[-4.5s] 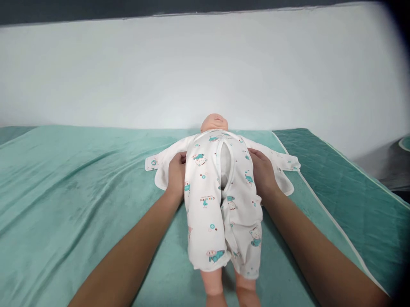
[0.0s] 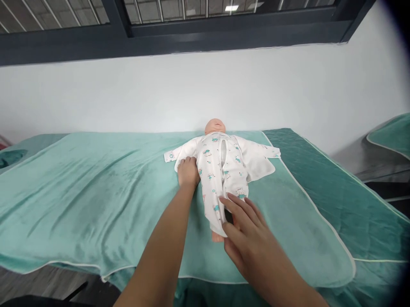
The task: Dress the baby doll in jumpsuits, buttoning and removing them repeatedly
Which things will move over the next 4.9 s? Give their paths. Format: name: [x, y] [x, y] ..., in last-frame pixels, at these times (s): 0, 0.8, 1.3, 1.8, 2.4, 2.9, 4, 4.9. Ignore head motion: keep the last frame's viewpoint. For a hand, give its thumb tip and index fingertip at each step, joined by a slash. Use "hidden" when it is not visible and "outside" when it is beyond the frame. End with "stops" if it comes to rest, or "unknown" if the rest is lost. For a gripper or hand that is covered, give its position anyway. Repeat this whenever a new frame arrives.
left hand: [194, 165]/[196, 163] [194, 162]/[195, 155] [194, 165]/[196, 162] [194, 164]/[196, 161] [193, 164]/[196, 161] [194, 164]/[196, 161] [196, 164]/[198, 157] [194, 164]/[196, 161]
right hand: [227, 232]/[221, 231] [237, 237]/[222, 233] [245, 214]/[241, 207] [262, 220]/[259, 219] [247, 230]/[248, 218] [241, 236]/[237, 218] [231, 235]/[226, 235] [212, 228]/[209, 226]

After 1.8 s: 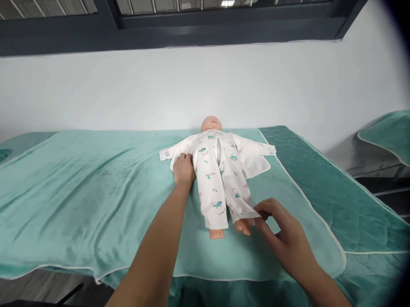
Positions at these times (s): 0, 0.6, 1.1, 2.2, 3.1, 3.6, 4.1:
right hand: [257, 218]/[255, 217] [243, 228]/[244, 215] [237, 234]/[233, 216] [227, 233]/[222, 233] [208, 227]/[205, 225] [199, 231]/[200, 235] [243, 174]/[234, 172]

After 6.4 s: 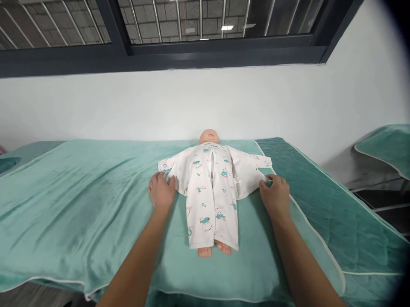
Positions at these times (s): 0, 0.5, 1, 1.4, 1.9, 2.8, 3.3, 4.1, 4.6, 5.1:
left hand: [172, 177]/[166, 173] [164, 172]/[163, 174] [166, 169]/[166, 172] [211, 172]/[209, 176] [200, 147]/[206, 147] [212, 136]/[213, 138] [208, 140]/[209, 143] [212, 138]/[212, 141] [209, 145]/[212, 140] [210, 145]/[211, 139]
right hand: [261, 180]/[265, 176] [256, 167]/[256, 170] [225, 162]/[230, 173] [213, 143]/[219, 148] [216, 141]/[217, 145] [214, 142]/[212, 144] [214, 141]/[211, 141] [212, 144]/[211, 142] stops

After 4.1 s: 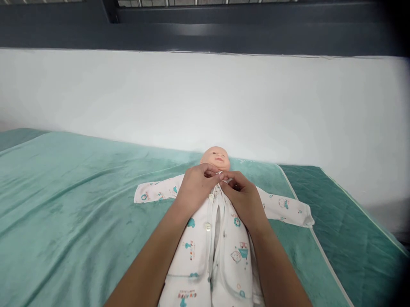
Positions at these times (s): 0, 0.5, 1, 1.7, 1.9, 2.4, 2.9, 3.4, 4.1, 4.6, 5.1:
left hand: [223, 174]/[222, 175] [216, 182]/[222, 173] [218, 183]/[220, 171] [217, 179]/[220, 174] [216, 181]/[218, 173] [217, 181]/[219, 174] [212, 175]/[222, 174] [209, 177]/[219, 176] [210, 178]/[218, 177] [211, 198]/[206, 203] [221, 196]/[216, 202]
right hand: [221, 182]/[220, 177] [221, 183]/[221, 179] [220, 182]/[223, 180] [224, 183]/[222, 189] [224, 184]/[222, 189] [223, 183]/[221, 186] [224, 181]/[221, 188] [223, 180]/[219, 188] [224, 184]/[219, 180] [221, 199]/[233, 210] [223, 203]/[235, 214]

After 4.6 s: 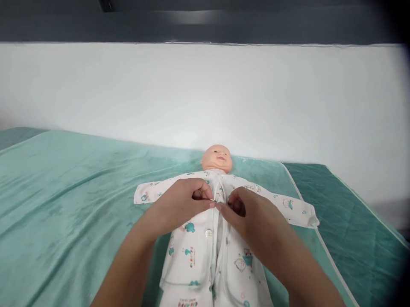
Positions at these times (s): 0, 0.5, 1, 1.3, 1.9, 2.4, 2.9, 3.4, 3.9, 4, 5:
white printed baby shirt: [217, 221] [218, 221] [217, 220] [217, 220] [217, 220] [216, 220] [217, 221] [216, 228] [215, 229] [215, 228] [218, 236]
left hand: [214, 201]/[209, 206] [224, 200]/[219, 206] [220, 201]/[220, 205] [221, 200]/[221, 204] [221, 201]/[216, 205] [214, 203]/[217, 209] [212, 206]/[216, 200] [214, 215]/[213, 219] [212, 257]/[211, 254] [211, 252]/[211, 254] [224, 254]/[219, 251]
right hand: [224, 202]/[237, 214] [227, 206]/[239, 217] [226, 196]/[230, 214] [227, 196]/[232, 218] [226, 191]/[227, 207] [226, 192]/[226, 205] [225, 195]/[227, 208] [224, 205]/[231, 219] [222, 249]/[236, 268] [224, 251]/[240, 273] [226, 244]/[231, 269]

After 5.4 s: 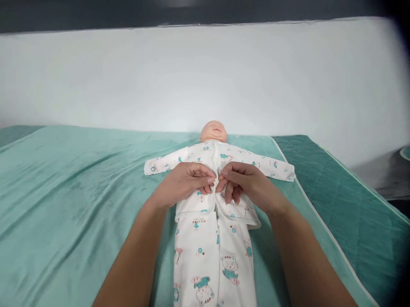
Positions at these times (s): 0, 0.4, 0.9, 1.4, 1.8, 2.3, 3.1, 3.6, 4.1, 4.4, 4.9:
left hand: [216, 179]/[216, 182] [217, 180]/[214, 184] [209, 187]/[214, 185] [210, 184]/[214, 178] [213, 187]/[214, 182] [208, 168]/[207, 177] [152, 175]/[150, 164] [148, 174]/[151, 166] [137, 175]/[141, 163] [144, 171]/[144, 163] [138, 172]/[145, 167]
right hand: [222, 171]/[223, 182] [221, 169]/[223, 179] [221, 170]/[223, 179] [218, 172]/[221, 181] [218, 175]/[219, 179] [230, 164]/[228, 169] [285, 185]/[290, 172] [287, 186]/[283, 175] [294, 187]/[288, 180] [292, 186]/[288, 177] [290, 183]/[291, 171]

